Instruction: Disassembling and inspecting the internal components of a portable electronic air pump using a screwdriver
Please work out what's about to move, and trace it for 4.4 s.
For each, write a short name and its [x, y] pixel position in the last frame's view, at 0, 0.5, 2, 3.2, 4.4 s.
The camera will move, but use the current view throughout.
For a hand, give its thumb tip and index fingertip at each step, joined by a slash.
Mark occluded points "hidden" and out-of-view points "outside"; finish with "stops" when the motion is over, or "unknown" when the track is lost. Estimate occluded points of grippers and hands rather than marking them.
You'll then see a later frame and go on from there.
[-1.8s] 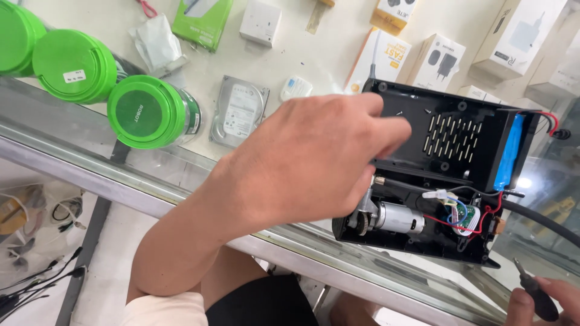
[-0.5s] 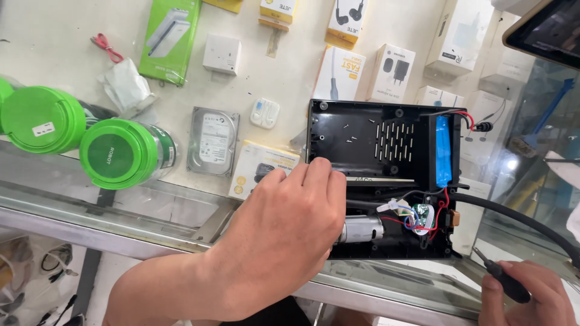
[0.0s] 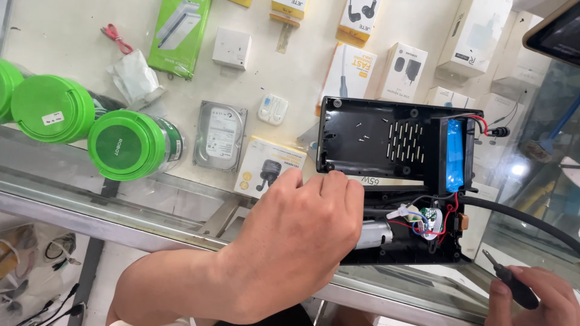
opened black air pump casing: [395, 199] [392, 198] [387, 149] [372, 150] [374, 143]
left hand: [318, 215]/[329, 220] [325, 235]/[337, 217] [400, 207]/[424, 222] [375, 221]/[392, 222] [376, 217]/[403, 230]
right hand: [502, 275]/[520, 273] [506, 272]/[525, 272] [487, 271]/[508, 280] [497, 273]/[512, 272] [485, 278]/[513, 281]

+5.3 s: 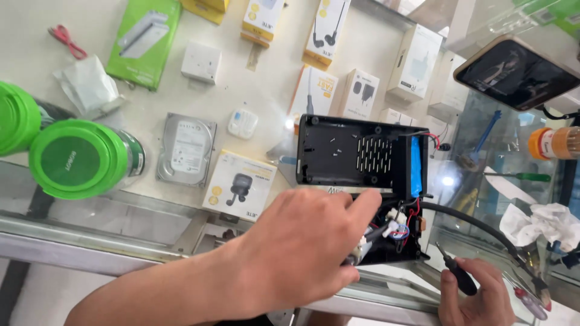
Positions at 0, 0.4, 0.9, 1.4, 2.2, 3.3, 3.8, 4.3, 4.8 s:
opened black air pump casing: [373, 195] [367, 202] [364, 201] [363, 205] [359, 205] [349, 209] [348, 210] [348, 209] [344, 204]
silver motor and compressor assembly: [360, 249] [368, 256] [368, 251] [362, 246] [360, 245] [348, 241] [348, 243] [346, 243] [346, 237]
left hand: [353, 272]/[354, 224] [351, 272]/[368, 234] [352, 277]/[368, 229] [353, 283]/[365, 229] [343, 281]/[366, 232] [341, 268]/[355, 230] [340, 271]/[353, 225] [337, 263]/[349, 223] [344, 256]/[350, 212]

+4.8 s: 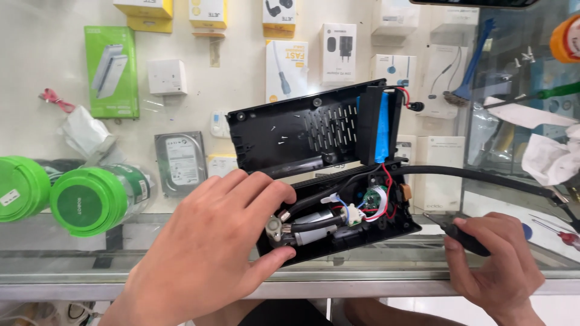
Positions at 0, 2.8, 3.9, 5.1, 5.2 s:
black-handled screwdriver: [459, 235] [469, 248] [510, 244] [493, 240] [490, 244]
opened black air pump casing: [326, 183] [335, 175] stops
left hand: [294, 252]/[286, 206] outside [428, 8]/outside [439, 3]/outside outside
right hand: [454, 233]/[464, 224] [450, 233]/[445, 217] [527, 253]/[517, 234] [501, 249]/[494, 232] [507, 255]/[495, 235]

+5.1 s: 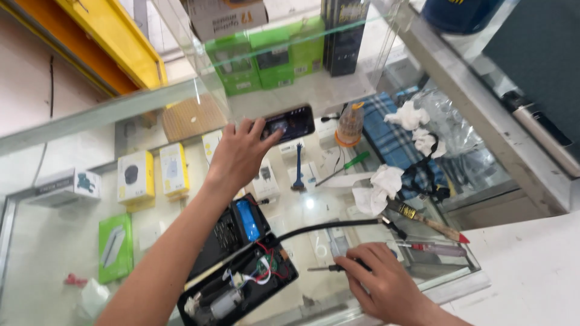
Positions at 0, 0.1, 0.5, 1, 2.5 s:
black-handled screwdriver: [338, 267] [334, 270] [340, 261] [333, 266] [323, 277]
opened black air pump casing: [234, 270] [234, 270] [234, 270] [234, 270] [221, 257]
left hand: [256, 153]/[281, 129] [251, 150]/[278, 128] [225, 217]/[218, 188] [221, 297]/[203, 286] [251, 268]/[247, 273]
right hand: [347, 272]/[336, 261] [348, 274]/[335, 263] [350, 263]/[339, 253] [345, 268]/[334, 258] [324, 280]/[317, 269]

